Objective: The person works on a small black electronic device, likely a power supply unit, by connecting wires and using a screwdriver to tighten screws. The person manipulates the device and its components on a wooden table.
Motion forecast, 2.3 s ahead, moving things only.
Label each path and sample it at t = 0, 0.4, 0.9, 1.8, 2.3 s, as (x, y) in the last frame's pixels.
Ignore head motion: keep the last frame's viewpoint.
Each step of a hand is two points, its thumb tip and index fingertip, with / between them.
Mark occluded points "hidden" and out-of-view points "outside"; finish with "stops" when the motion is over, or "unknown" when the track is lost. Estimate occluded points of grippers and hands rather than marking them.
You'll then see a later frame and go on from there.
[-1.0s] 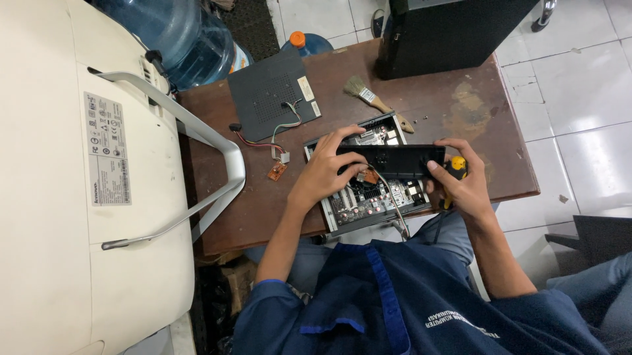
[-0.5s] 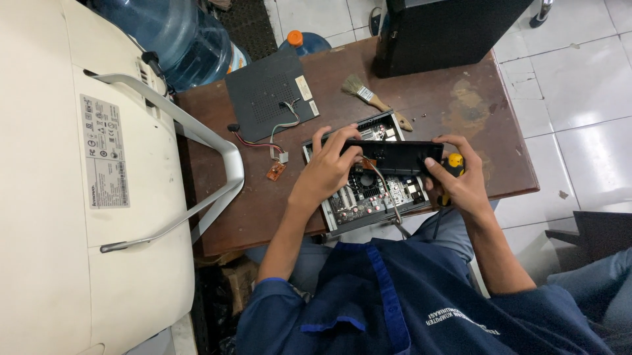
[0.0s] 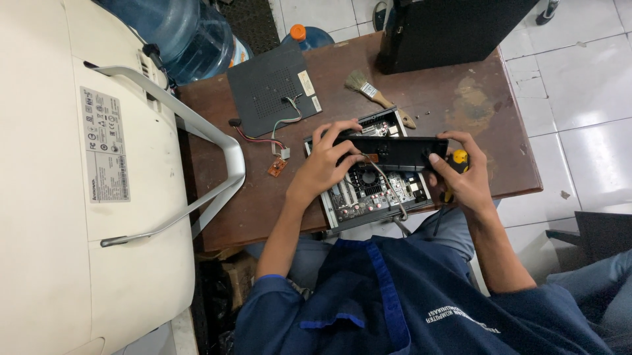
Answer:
small orange circuit board with gray cable: (369, 158) (369, 160) (370, 164) (356, 152) (357, 154)
left hand: (363, 156)/(357, 158) (364, 158)/(357, 158) (368, 159)/(364, 160) (361, 146)/(348, 135) (362, 151)/(347, 126)

